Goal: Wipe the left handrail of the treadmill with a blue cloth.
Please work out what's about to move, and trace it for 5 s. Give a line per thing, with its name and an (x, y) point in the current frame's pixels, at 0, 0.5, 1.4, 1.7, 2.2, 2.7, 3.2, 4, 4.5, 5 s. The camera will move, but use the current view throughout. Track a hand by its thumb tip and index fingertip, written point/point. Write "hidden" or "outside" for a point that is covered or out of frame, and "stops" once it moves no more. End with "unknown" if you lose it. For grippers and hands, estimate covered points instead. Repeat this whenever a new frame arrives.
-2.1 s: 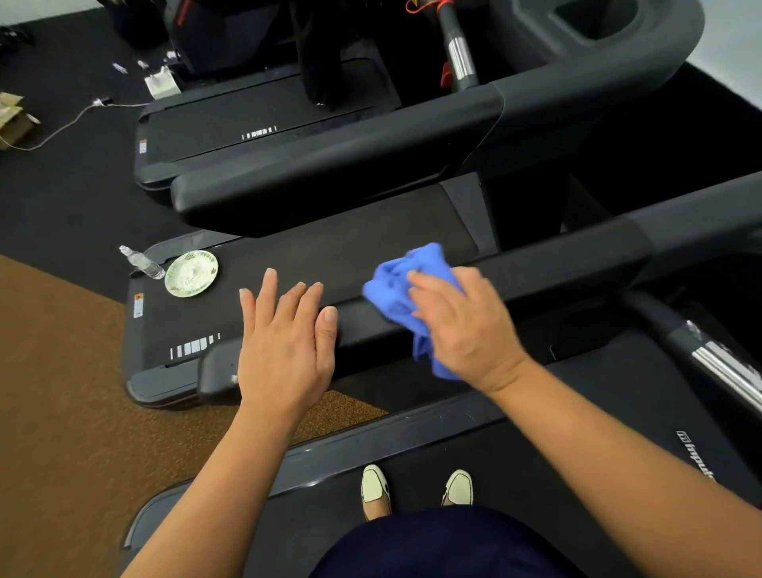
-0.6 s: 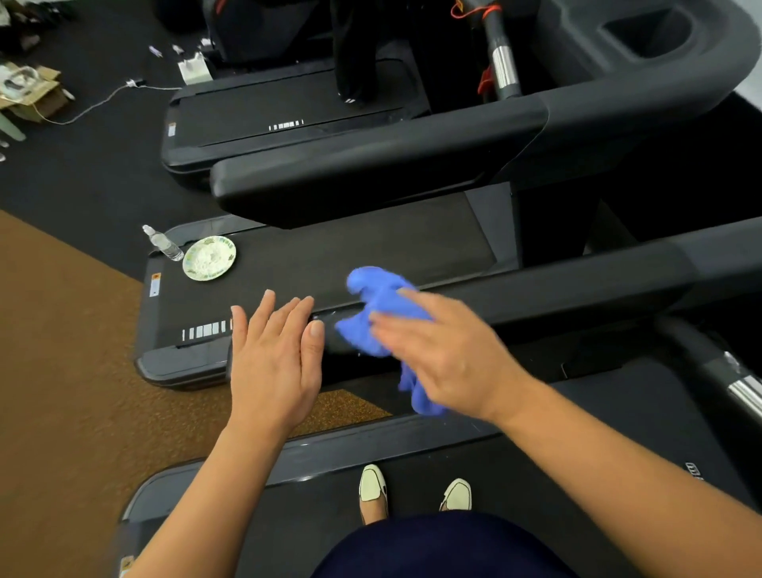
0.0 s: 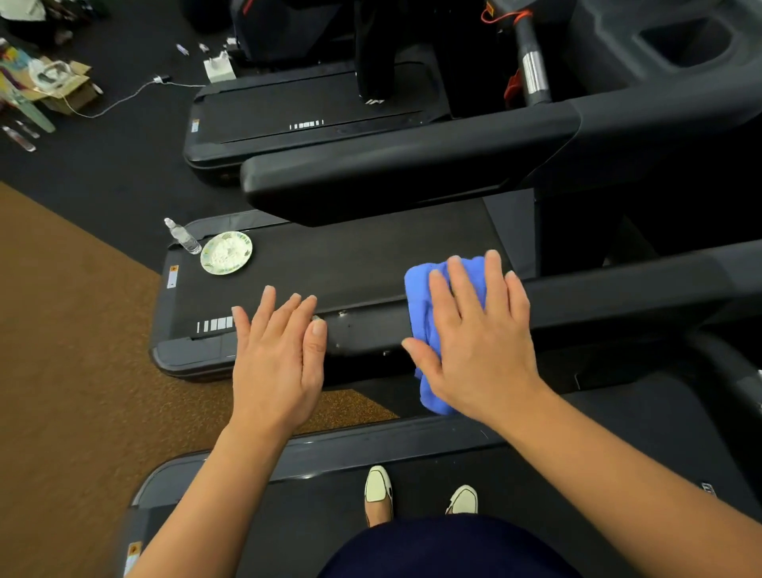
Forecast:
blue cloth: (438, 316) (379, 322) (385, 316) (352, 322) (341, 327) (336, 327) (340, 329) (289, 331) (321, 352) (323, 363)
left hand: (314, 318)/(310, 298) (303, 325)/(297, 301) (295, 328)/(289, 302) (304, 344)/(288, 305) (290, 355)/(278, 306) (283, 355)/(280, 305) (270, 348)/(275, 302) (236, 326)/(257, 281) (332, 338)/(315, 308) (337, 334)/(315, 309)
right hand: (418, 330)/(447, 283) (377, 355)/(378, 312) (402, 334)/(386, 314) (348, 358)/(323, 339) (353, 360)/(325, 354) (359, 362)/(328, 350) (360, 343)/(342, 328) (278, 375)/(255, 368) (362, 352)/(362, 315) (386, 354)/(383, 309)

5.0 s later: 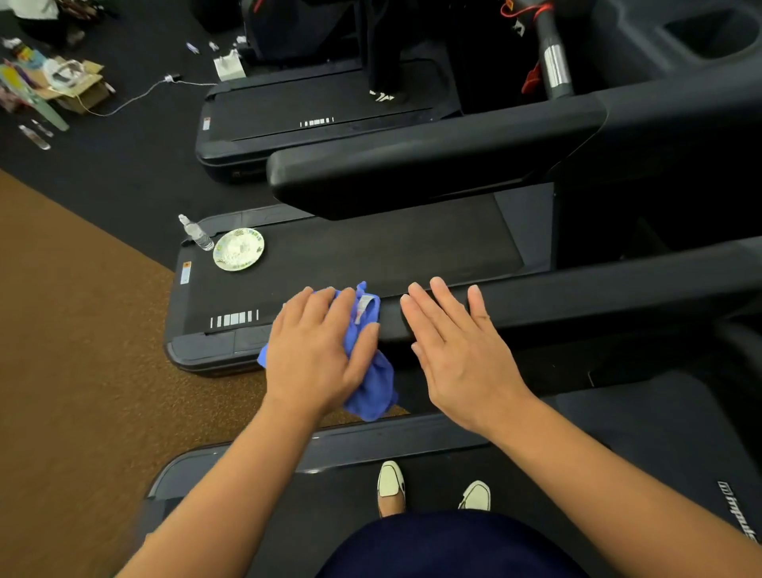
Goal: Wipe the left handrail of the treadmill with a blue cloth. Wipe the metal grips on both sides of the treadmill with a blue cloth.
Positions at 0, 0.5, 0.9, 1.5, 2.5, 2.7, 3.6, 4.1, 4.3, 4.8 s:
blue cloth: (355, 352) (356, 357) (355, 357) (352, 354) (374, 336) (379, 339) (624, 328) outside outside outside
left hand: (370, 322)/(346, 299) (368, 318)/(352, 300) (385, 294)/(362, 309) (389, 290)/(374, 304) (402, 351)/(367, 305) (414, 305)/(391, 299) (667, 321)/(654, 308) outside outside outside
right hand: (419, 343)/(414, 299) (430, 361)/(423, 312) (426, 362)/(418, 311) (423, 372)/(422, 312) (447, 380)/(436, 307) (438, 376)/(438, 304) (621, 356)/(675, 273) outside outside outside

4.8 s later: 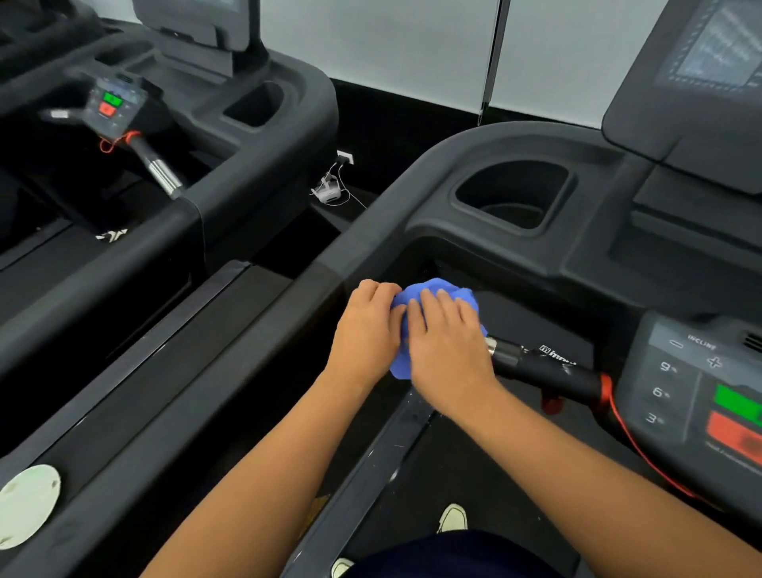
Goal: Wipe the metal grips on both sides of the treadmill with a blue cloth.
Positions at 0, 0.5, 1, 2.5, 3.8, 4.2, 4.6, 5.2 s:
blue cloth: (429, 316) (420, 328) (419, 335) (457, 346) (483, 359) (490, 364) (486, 354) (442, 325)
left hand: (395, 305)/(395, 292) (369, 317)/(373, 303) (371, 303)/(368, 284) (425, 307)/(421, 297) (423, 309)/(419, 309) (420, 315)/(418, 297) (416, 311)/(422, 296) (412, 300)/(421, 284)
right hand: (423, 345)/(427, 314) (438, 370)/(409, 322) (432, 355)/(432, 307) (463, 327)/(480, 330) (485, 320)/(520, 340) (492, 334)/(527, 343) (466, 362)/(496, 322) (430, 373)/(410, 326)

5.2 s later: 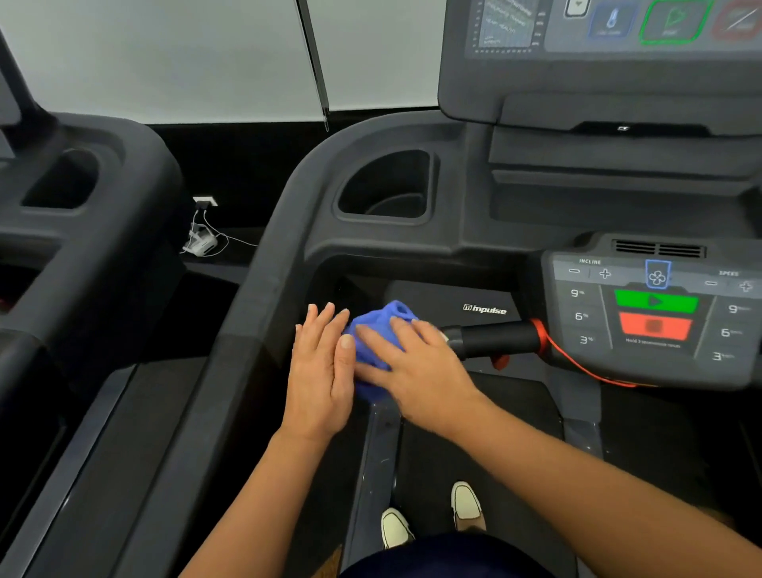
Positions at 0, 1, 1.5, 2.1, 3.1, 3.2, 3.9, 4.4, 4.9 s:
blue cloth: (381, 340) (439, 343) (446, 344) (468, 330) outside outside outside outside outside
left hand: (344, 333)/(344, 310) (372, 338)/(354, 323) (411, 339)/(395, 317) (434, 338)/(421, 312) outside outside outside outside outside
right hand: (390, 391)/(351, 355) (425, 330)/(463, 321) (441, 341)/(464, 321) (482, 374)/(454, 333) outside outside outside outside outside

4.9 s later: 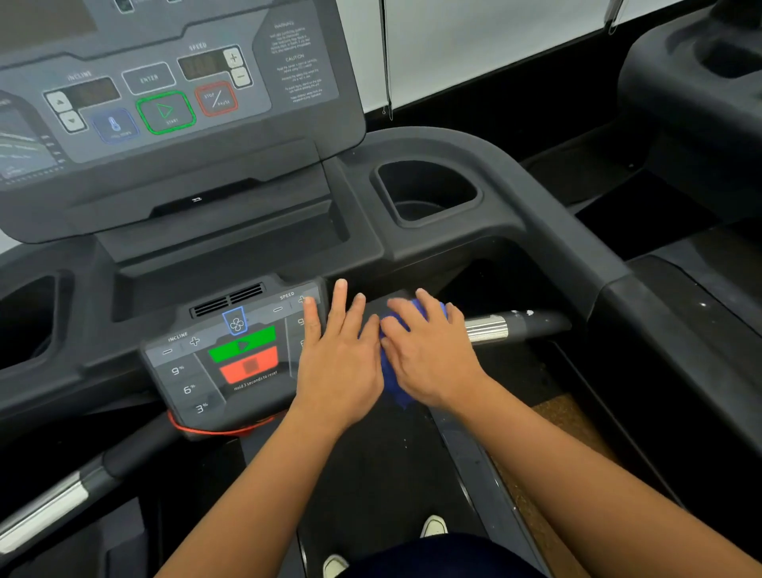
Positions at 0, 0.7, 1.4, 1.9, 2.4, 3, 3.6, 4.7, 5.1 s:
blue cloth: (405, 346) (401, 348) (388, 346) (396, 341) (399, 338) (421, 341) (470, 340) (438, 328) (453, 337)
left hand: (376, 342)/(369, 319) (357, 344)/(362, 321) (345, 333)/(353, 297) (355, 342)/(358, 309) (363, 322)/(358, 299) (389, 340)/(378, 320) (390, 347)/(381, 326) (416, 319)/(395, 278) (418, 328)/(399, 309)
right hand: (387, 341)/(392, 328) (387, 328)/(401, 335) (375, 360)/(377, 336) (377, 347)/(392, 337) (381, 367)/(392, 333) (403, 333)/(405, 329) (462, 319)/(462, 323) (411, 337)/(416, 333) (447, 324)/(449, 325)

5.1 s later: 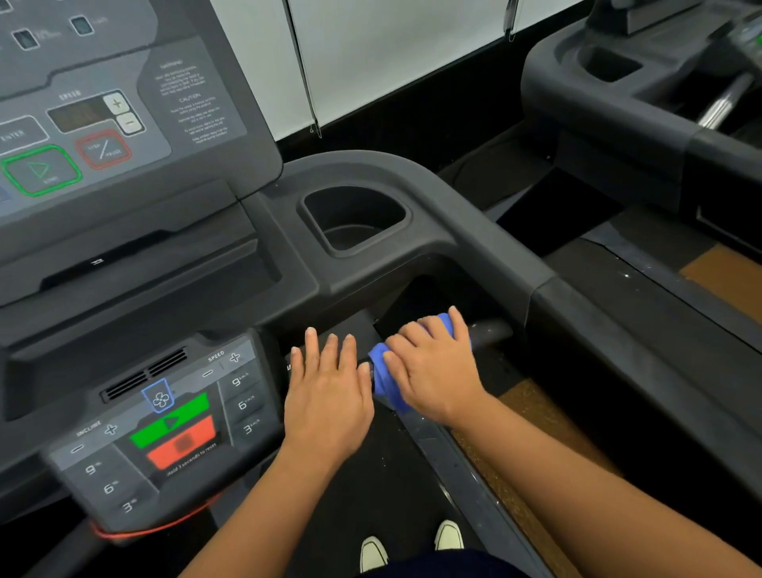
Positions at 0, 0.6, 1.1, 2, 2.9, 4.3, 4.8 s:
blue cloth: (402, 364) (444, 349) (445, 344) (432, 348) (397, 367) (262, 403) (278, 397)
left hand: (364, 363)/(345, 343) (371, 367)/(352, 352) (372, 367)/(352, 351) (372, 368)/(353, 348) (357, 359)/(342, 326) (229, 360)/(211, 341) (224, 348)/(224, 340)
right hand: (394, 352)/(398, 350) (440, 342)/(440, 336) (442, 348)/(440, 334) (427, 364)/(423, 339) (362, 370)/(354, 364) (261, 379)/(271, 346) (285, 350)/(294, 337)

